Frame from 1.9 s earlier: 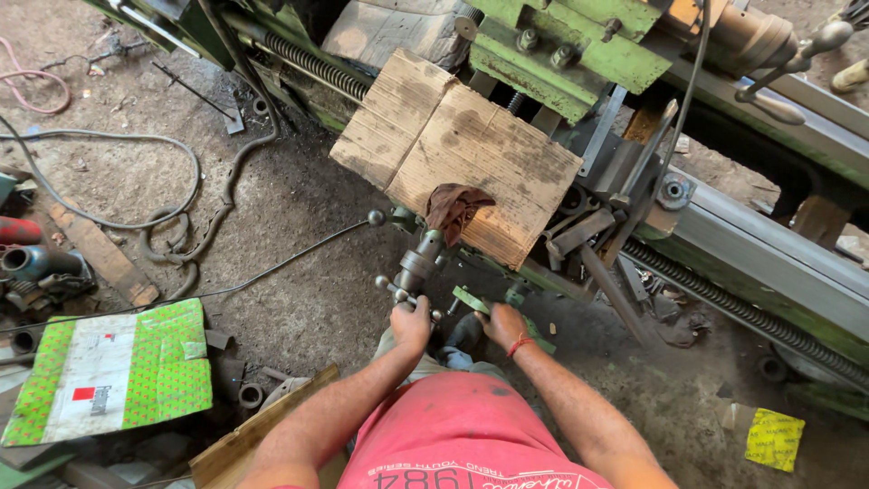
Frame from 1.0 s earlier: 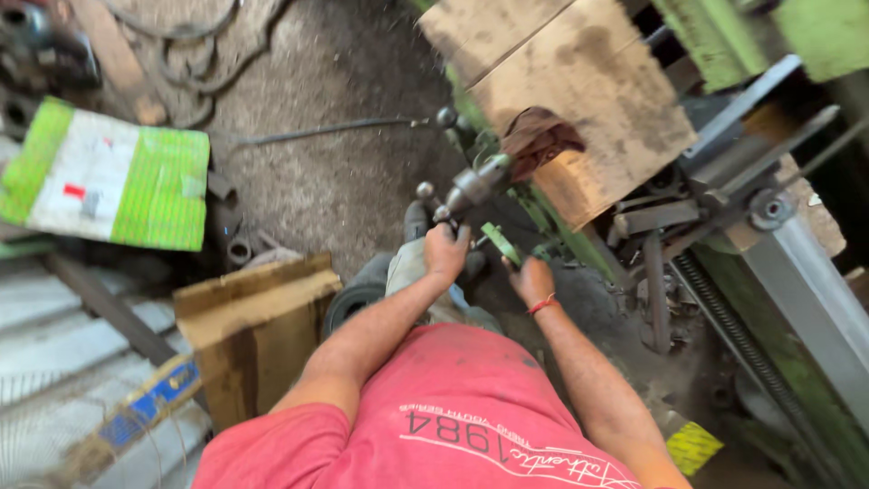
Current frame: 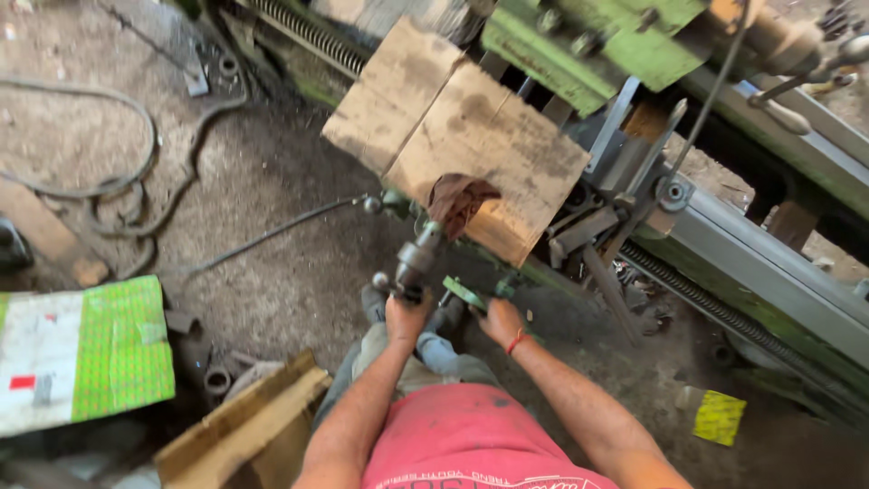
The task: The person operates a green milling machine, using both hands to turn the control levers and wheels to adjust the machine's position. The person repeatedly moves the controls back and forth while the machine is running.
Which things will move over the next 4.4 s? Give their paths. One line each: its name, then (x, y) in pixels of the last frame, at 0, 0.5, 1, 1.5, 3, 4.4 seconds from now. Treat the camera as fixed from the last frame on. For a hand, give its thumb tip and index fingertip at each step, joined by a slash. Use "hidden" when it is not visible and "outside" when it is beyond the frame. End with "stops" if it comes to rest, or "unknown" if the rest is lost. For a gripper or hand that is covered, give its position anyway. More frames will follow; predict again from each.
green handwheel: (492, 311) (498, 316) (501, 324) stops
left hand: (429, 289)/(418, 290) (424, 293)/(410, 293) (419, 294)/(404, 295) (417, 286)/(414, 297) (425, 290)/(403, 279) (395, 294)/(368, 286)

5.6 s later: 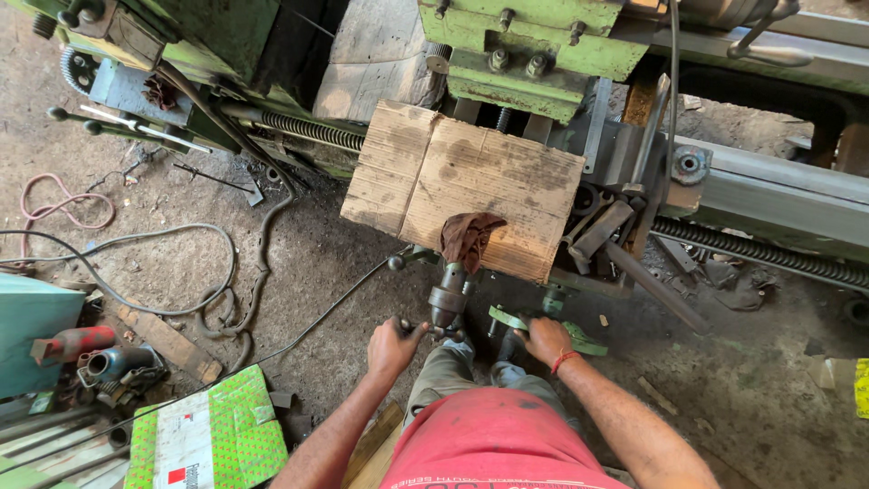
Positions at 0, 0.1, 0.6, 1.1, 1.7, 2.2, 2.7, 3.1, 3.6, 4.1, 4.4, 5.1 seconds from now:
left hand: (427, 325)/(405, 332) (425, 325)/(405, 333) (426, 323)/(440, 339) (435, 330)/(431, 336) (445, 332)/(443, 339) (447, 330)/(447, 339) (455, 323)/(461, 328) (456, 318)/(465, 326) (458, 316)/(467, 332) (460, 315)/(460, 332) (469, 322)/(462, 338) (475, 330)/(468, 340)
right hand: (516, 333)/(519, 315) (516, 333)/(519, 315) (518, 333)/(522, 318) (518, 334)/(523, 321) (518, 332)/(521, 314) (514, 328)/(520, 313) (516, 326)/(522, 317) (515, 321)/(521, 311) (512, 311)/(524, 302) (538, 212)/(563, 201) (542, 199)/(563, 199) (517, 236)/(526, 235)

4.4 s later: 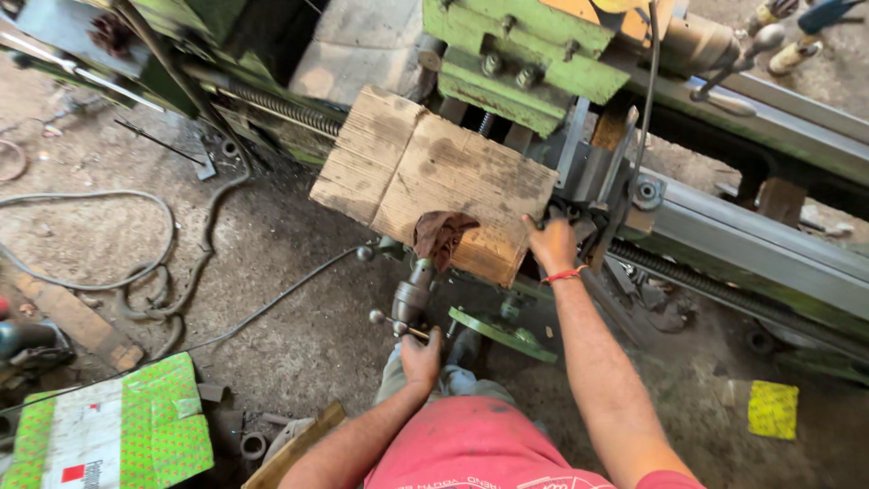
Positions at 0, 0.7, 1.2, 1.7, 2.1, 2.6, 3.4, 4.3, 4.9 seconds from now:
left hand: (438, 329)/(428, 345) (442, 338)/(434, 348) (434, 342)/(431, 339) (439, 347)/(428, 335) (414, 325)/(420, 329) (411, 333)/(414, 326) (400, 331)/(408, 331) (397, 333)/(393, 340) (398, 332)/(382, 341)
right hand: (524, 218)/(542, 221) (501, 250)/(508, 249) (414, 336)/(418, 335) (392, 336)/(401, 341) (383, 330)/(399, 335) (390, 336)/(404, 335) (401, 347)/(399, 346) (405, 348)/(406, 332) (418, 353)/(412, 334)

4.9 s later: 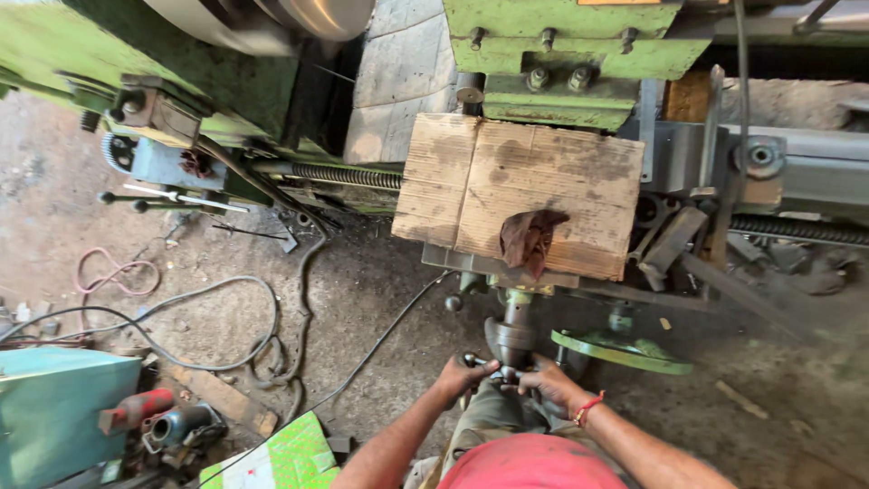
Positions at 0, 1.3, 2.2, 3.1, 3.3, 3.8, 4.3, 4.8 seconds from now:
left hand: (495, 365)/(480, 376) (494, 362)/(476, 370) (475, 348)/(491, 372) (492, 365)/(498, 376) (499, 366)/(502, 376) (503, 367)/(508, 376) (508, 371)/(512, 379) (503, 359)/(514, 374)
right hand: (520, 384)/(509, 363) (498, 353)/(501, 358) (495, 353)/(501, 360) (491, 358)/(492, 359) (492, 359)/(495, 361) (493, 359)/(501, 369) (492, 360)/(490, 363) (494, 363)/(500, 369)

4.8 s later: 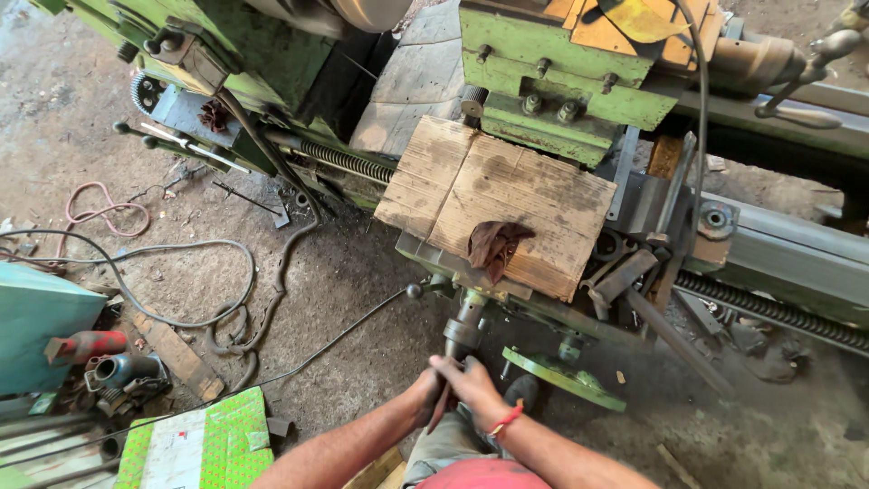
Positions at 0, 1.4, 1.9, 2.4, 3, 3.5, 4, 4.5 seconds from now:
steel ball crank handle: (445, 375) (450, 367) stops
left hand: (454, 359)/(462, 376) (465, 368)/(471, 378) (467, 370)/(469, 378) (468, 367)/(467, 376) (484, 375)/(478, 373) (488, 371)/(480, 367) (484, 368)/(472, 356) (478, 376)/(469, 366)
right hand: (442, 356)/(447, 365) (464, 370)/(453, 366) (466, 370)/(455, 364) (460, 375)/(455, 366) (455, 370)/(462, 363) (449, 367)/(461, 360) (438, 361)/(452, 356) (430, 354)/(445, 358)

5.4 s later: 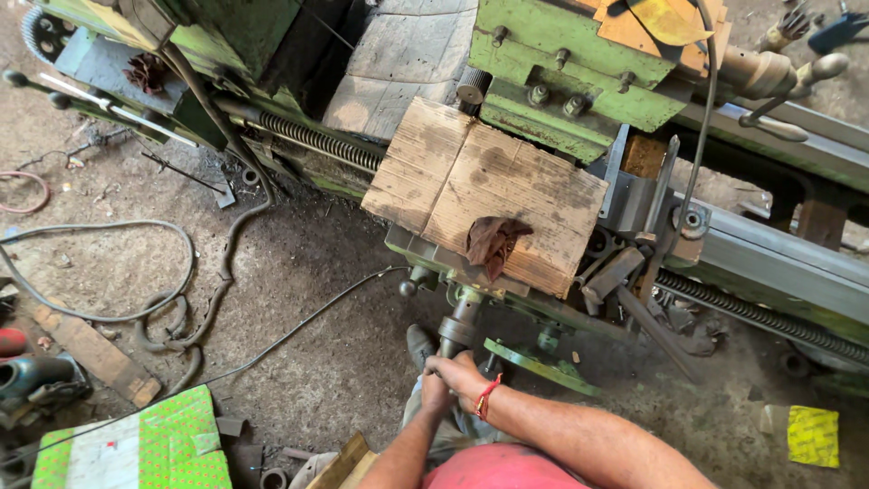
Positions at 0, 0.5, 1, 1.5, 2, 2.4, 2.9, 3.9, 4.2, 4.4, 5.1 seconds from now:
steel ball crank handle: (440, 367) (432, 377) (429, 368) (437, 374) (438, 373) (434, 374) (437, 379) (434, 383) (428, 380) (427, 383) (423, 388)
left hand: (450, 359)/(450, 356) (434, 364)/(447, 370) (437, 369)/(440, 361) (442, 372)/(432, 361) (442, 374)/(429, 366) (439, 377)/(413, 360) (434, 376)/(408, 369) (427, 377)/(415, 386) (429, 379)/(421, 390) (431, 381)/(420, 394) (423, 366)/(436, 394)
right hand: (429, 368)/(442, 363) (429, 379)/(431, 383) (440, 388)/(436, 367) (450, 393)/(440, 367) (443, 388)/(443, 371) (446, 391)/(441, 371) (451, 400)/(443, 372) (447, 392)/(446, 384) (437, 371)/(437, 378) stops

